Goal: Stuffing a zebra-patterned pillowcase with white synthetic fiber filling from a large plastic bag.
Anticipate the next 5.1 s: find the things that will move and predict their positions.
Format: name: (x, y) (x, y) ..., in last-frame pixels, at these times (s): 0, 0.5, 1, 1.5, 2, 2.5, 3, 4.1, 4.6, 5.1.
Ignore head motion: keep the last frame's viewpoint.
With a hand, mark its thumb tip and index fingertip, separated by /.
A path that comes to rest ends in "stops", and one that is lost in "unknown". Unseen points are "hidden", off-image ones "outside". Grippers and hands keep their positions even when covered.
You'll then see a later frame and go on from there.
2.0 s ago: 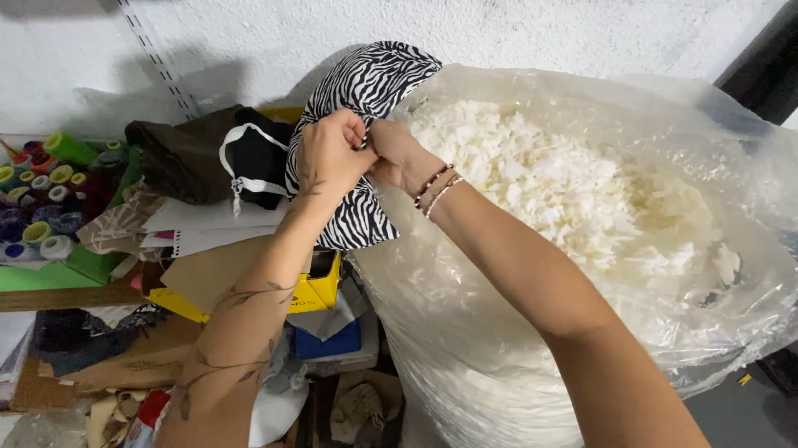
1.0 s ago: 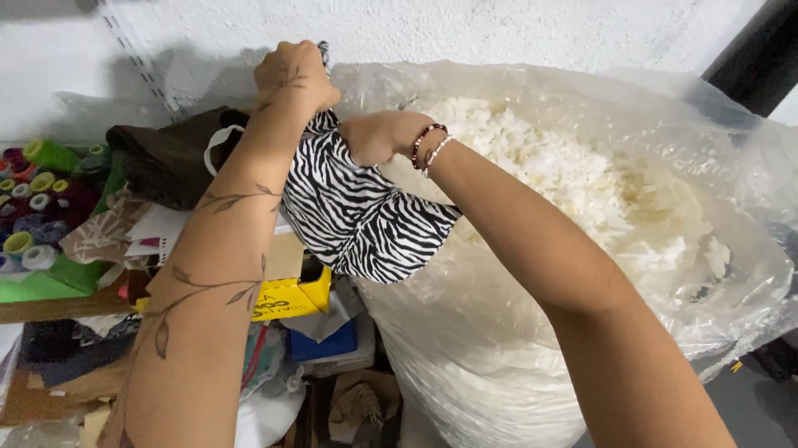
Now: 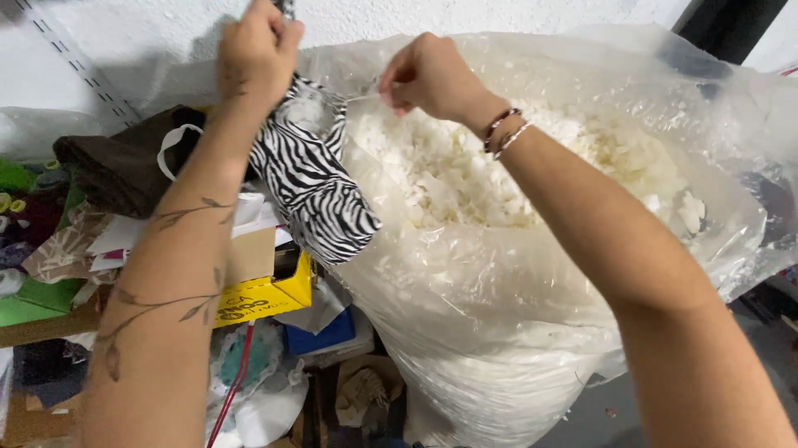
zebra-patterned pillowcase: (305, 156) (256, 152) (257, 142) (257, 129) (250, 133) (252, 140) (257, 138) (253, 139) (259, 128) (259, 128)
left hand: (297, 23)/(283, 42) (244, 14)/outside unknown
right hand: (381, 96)/(382, 98) (355, 180)/(338, 166) (323, 206)/(305, 198) (346, 220)/(351, 221) (361, 264)/(345, 251) (384, 147)/(399, 164) (312, 153)/(298, 145) (424, 130)/(438, 149) (438, 212)/(419, 202) (472, 161)/(470, 117)

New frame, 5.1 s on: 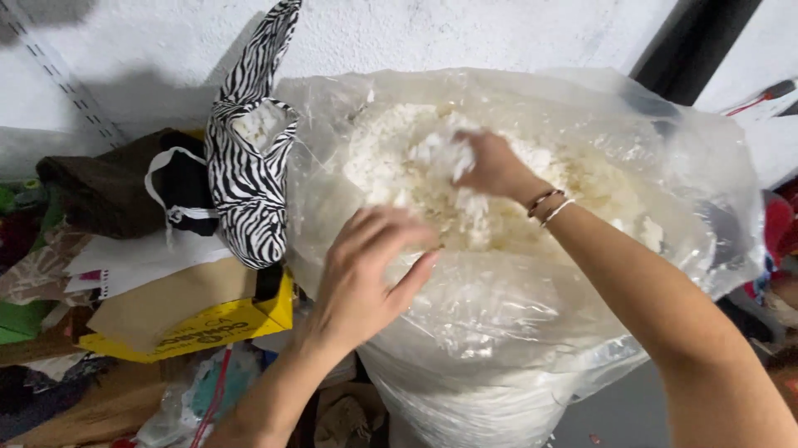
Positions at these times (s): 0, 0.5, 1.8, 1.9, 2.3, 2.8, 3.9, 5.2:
handful of white fiber filling: (443, 152) (531, 133) (435, 135) (435, 136) (461, 131) hidden (457, 186) (473, 120)
left hand: (442, 255)/(439, 232) (537, 130)/(534, 119) (432, 104)/(428, 123) (430, 102)/(425, 122) (437, 112)/(445, 122) (439, 115)/(472, 129) (430, 105)/(469, 152) (481, 170)/(468, 158)
right hand: (456, 185)/(453, 145) (520, 129)/(503, 142) (494, 181)/(491, 170) (494, 195)/(492, 168) (455, 199)/(434, 162) (454, 172)/(452, 123) (462, 186)/(448, 159) (467, 115)/(466, 121)

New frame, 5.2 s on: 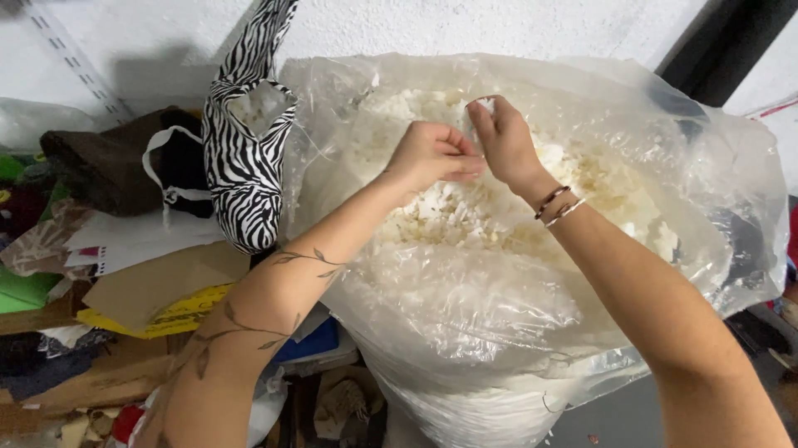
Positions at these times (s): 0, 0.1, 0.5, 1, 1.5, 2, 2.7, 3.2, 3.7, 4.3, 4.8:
zebra-patterned pillowcase: (246, 134) (246, 134) (246, 134) (250, 139) (236, 142) (248, 138) (236, 141) (226, 147) (215, 169) (360, 345) outside
handful of white fiber filling: (480, 112) (480, 122) (463, 135) (285, 72) (231, 114) hidden hidden hidden hidden hidden hidden
left hand: (482, 166)/(471, 153) (457, 176)/(455, 164) (441, 180)/(439, 160) (250, 83)/(225, 82) (219, 93)/(224, 94) (217, 91)/(217, 108) (187, 88)/(196, 102) (203, 124)/(200, 101) (165, 57)/(170, 51) (436, 255)/(367, 243) outside
right hand: (474, 106)/(473, 112) (476, 105)/(474, 115) (466, 134)/(479, 139) (275, 86)/(281, 60) (222, 124)/(227, 96) (257, 118)/(253, 111) (243, 131)/(236, 118) (252, 125)/(246, 135) (243, 160)/(231, 170) (338, 432)/(314, 418) outside

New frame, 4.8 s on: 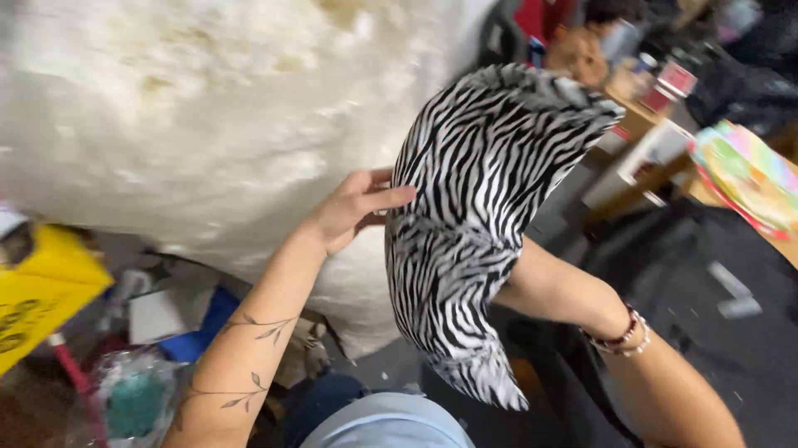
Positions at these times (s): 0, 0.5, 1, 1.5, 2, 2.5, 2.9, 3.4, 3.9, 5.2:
zebra-patterned pillowcase: (468, 218) (546, 297) (541, 276) (546, 278) (537, 300) (503, 321) (514, 283) (455, 297) (224, 284) outside
left hand: (424, 184)/(426, 177) (540, 222)/(532, 249) (492, 239)/(504, 241) (501, 328)/(489, 285) (517, 328)/(502, 308) (517, 278)/(507, 295) (485, 262)/(488, 263) (435, 302)/(463, 280) (188, 268)/(225, 237) outside
right hand: (463, 311)/(434, 293) (519, 359)/(496, 348) (525, 345)/(510, 332) (528, 331)/(520, 327) (529, 319)/(523, 319) (512, 330)/(506, 332) (519, 315)/(512, 322) (499, 292)/(474, 284) (248, 342)/(260, 360) (208, 82)/(145, 5)

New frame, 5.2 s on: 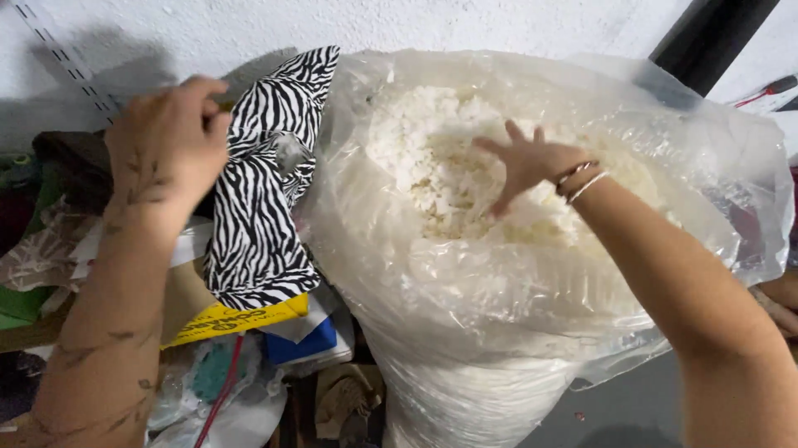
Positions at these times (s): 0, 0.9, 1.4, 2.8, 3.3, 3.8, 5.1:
handful of white fiber filling: hidden (513, 135) (481, 132) hidden (505, 156) hidden hidden
left hand: (229, 121)/(234, 96) (526, 125)/(518, 111) (479, 90)/(479, 132) (512, 107)/(539, 122) (481, 92)/(547, 143) (438, 148)/(405, 147) (268, 167)/(242, 141)
right hand: (486, 223)/(470, 142) (502, 147)/(473, 121) (519, 145)/(521, 133) (490, 178)/(482, 119) (495, 161)/(492, 143) (487, 102)/(500, 141) (290, 171)/(301, 172)

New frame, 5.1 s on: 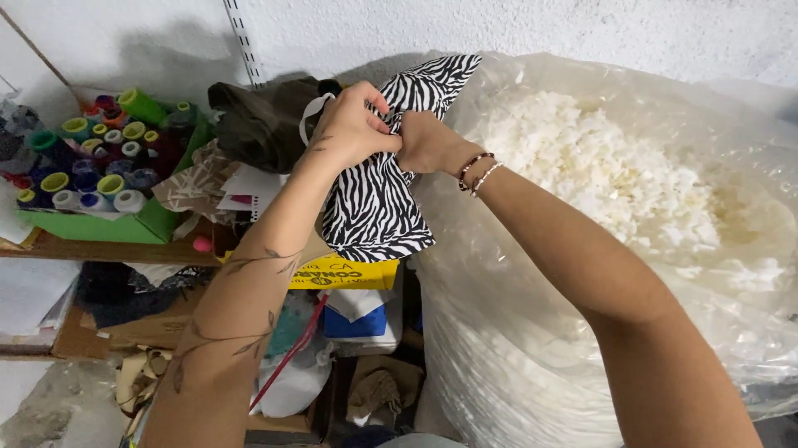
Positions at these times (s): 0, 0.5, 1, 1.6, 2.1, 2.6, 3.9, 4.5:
zebra-patterned pillowcase: (384, 162) (383, 168) (387, 170) (393, 165) (391, 165) (386, 166) (400, 178) (405, 179)
left hand: (406, 143)/(386, 116) (398, 143)/(391, 128) (409, 164)/(394, 134) (415, 168)/(392, 113) (422, 168)/(401, 124) (369, 126)/(370, 101) (397, 102)/(392, 107) (499, 92)/(475, 92)
right hand: (406, 154)/(415, 157) (406, 174)/(414, 175) (408, 170)/(412, 170) (396, 171)/(390, 172) (406, 169)/(413, 174) (428, 168)/(439, 165) (430, 157)/(420, 153) (464, 106)/(472, 86)

